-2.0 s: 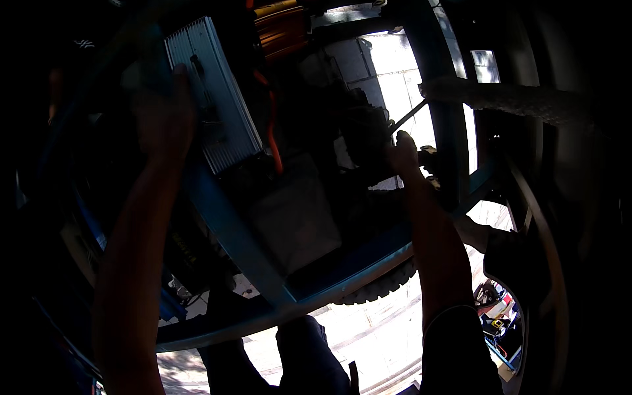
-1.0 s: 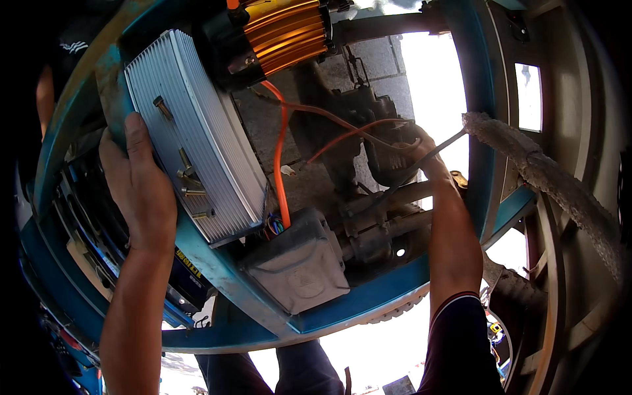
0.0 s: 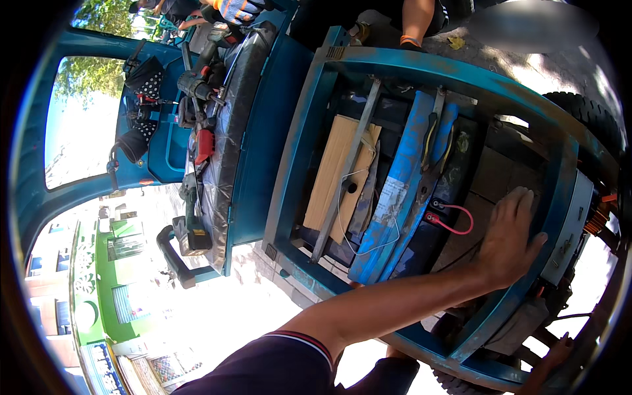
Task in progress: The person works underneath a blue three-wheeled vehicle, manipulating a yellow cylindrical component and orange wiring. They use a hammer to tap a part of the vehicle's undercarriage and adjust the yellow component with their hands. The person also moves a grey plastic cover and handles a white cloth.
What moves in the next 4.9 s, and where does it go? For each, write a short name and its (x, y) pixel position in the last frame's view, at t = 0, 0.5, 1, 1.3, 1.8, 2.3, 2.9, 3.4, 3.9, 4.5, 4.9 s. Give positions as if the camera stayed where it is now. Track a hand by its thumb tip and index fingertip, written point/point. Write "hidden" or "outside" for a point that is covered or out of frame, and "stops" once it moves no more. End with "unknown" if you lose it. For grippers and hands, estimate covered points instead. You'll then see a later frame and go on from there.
ball-peen hammer: (192, 84) (192, 84) (185, 103) (169, 111) (273, 215) (503, 388) (577, 304) (574, 287) (580, 283) (581, 272) (590, 279)
left hand: (539, 234)/(526, 190) (298, 264)/(288, 242) (202, 124)/(195, 126) (183, 123)/(187, 126) (201, 265)/(214, 246) (561, 252)/(553, 216) (540, 190)/(518, 186) (543, 198)/(524, 193) stops
right hand: (568, 332)/(568, 338) (437, 152)/(458, 136) (401, 231)/(425, 205) (408, 293)/(433, 269) (300, 354)/(307, 353) outside (572, 307)/(579, 300) (566, 286)/(568, 282) (579, 276)/(574, 281) (576, 267)/(578, 257) (583, 280)/(581, 274)

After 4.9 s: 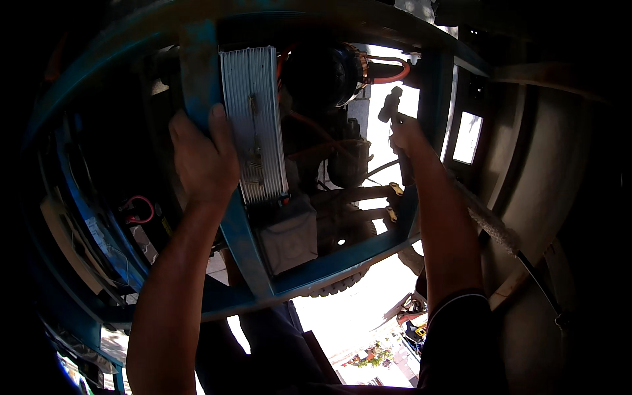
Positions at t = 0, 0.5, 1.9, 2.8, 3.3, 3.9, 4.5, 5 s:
ball-peen hammer: (397, 126) (381, 144) (375, 159) (358, 163) (366, 162) (372, 246) (360, 312) (360, 264)
left hand: (221, 109)/(199, 115) (230, 108)/(205, 113) (224, 102)/(193, 101) (226, 104)/(193, 106) (229, 102)/(197, 107) (212, 101)/(183, 74) (235, 301)/(200, 284) (297, 308)/(294, 310)
right hand: (388, 129)/(383, 123) (380, 132)/(377, 135) (382, 128)/(381, 129) (379, 124)/(376, 131) (387, 123)/(386, 116) (360, 270)/(365, 256) (354, 332)/(362, 329) (363, 260)/(371, 257)

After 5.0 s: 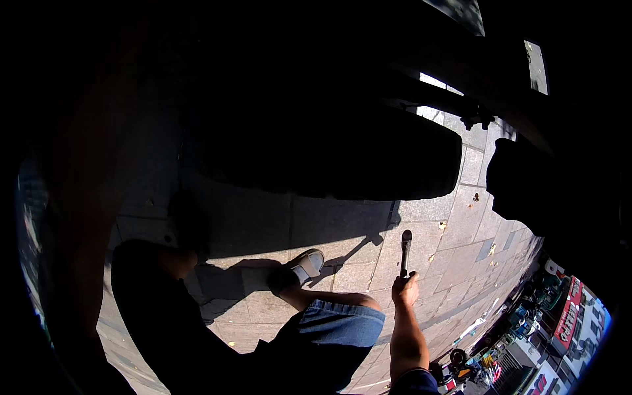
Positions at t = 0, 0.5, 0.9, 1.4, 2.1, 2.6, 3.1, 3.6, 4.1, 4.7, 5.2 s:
ball-peen hammer: (405, 257) (411, 233) (411, 233) (411, 233) (411, 233) (411, 233) (411, 233) hidden hidden hidden hidden
dark grimy old motor: hidden hidden hidden hidden hidden (399, 328) (408, 319) stops
left hand: (186, 151)/(160, 10) (399, 205)/(431, 120) (414, 201)/(428, 131) (392, 199)/(424, 121) (404, 187)/(410, 125) (413, 195)/(428, 141) (408, 210)/(426, 144) outside unknown
right hand: (399, 278)/(412, 274) (455, 122)/(448, 118) (436, 48)/(431, 50) (457, 144)/(449, 151) (372, 237)/(377, 234) (371, 347)/(377, 336) (405, 369)/(410, 353) unknown

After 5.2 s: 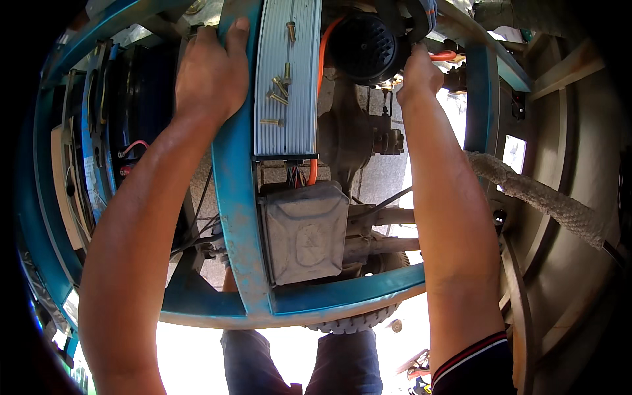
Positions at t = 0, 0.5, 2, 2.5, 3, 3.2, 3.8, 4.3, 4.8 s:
gold finned motor with orange cable: (367, 47) (378, 89) (397, 166) (379, 147) (380, 147) (384, 154) (391, 169) (390, 169) (395, 194)
left hand: (243, 24)/(215, 38) (244, 23)/(216, 37) (402, 205)/(384, 153) (385, 196)/(403, 137) (394, 200)/(408, 141) (403, 194)/(415, 146) (309, 78)/(289, 48) (228, 51)/(199, 61) (237, 56)/(204, 67)
right hand: (418, 47)/(413, 64) (416, 94)/(402, 82) (420, 182)/(424, 155) (410, 171)/(411, 148) (431, 174)/(420, 171) (424, 176)/(405, 168) (413, 173)/(402, 169) (416, 176)/(405, 175) (423, 197)/(415, 199)

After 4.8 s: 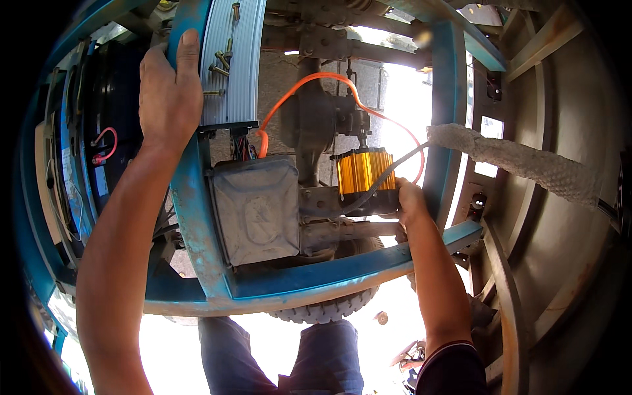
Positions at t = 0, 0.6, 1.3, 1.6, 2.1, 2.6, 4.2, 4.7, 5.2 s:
gold finned motor with orange cable: (366, 178) (372, 168) (377, 158) (380, 158) (377, 161) (372, 163) (392, 156) (367, 164) (362, 160)
left hand: (193, 36)/(169, 52) (201, 37)/(166, 50) (207, 35)/(173, 51) (211, 39)/(174, 52) (209, 40)/(170, 51) (211, 40)/(174, 56) (211, 41)/(172, 59) (200, 43)/(150, 46) unknown
right hand: (396, 179)/(388, 183) (400, 171)/(390, 171) (396, 171)/(390, 169) (398, 175)/(393, 173) (395, 178)/(390, 173) (390, 180)/(384, 182) (415, 159)/(414, 160) (387, 162)/(389, 163) (385, 159)/(384, 158)

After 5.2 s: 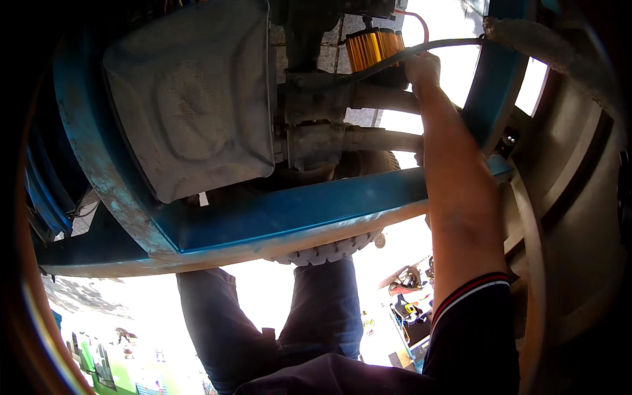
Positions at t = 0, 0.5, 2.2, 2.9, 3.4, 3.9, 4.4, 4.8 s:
gold finned motor with orange cable: (376, 55) (375, 60) (382, 59) (392, 59) (389, 57) (384, 57) (376, 55) (372, 46)

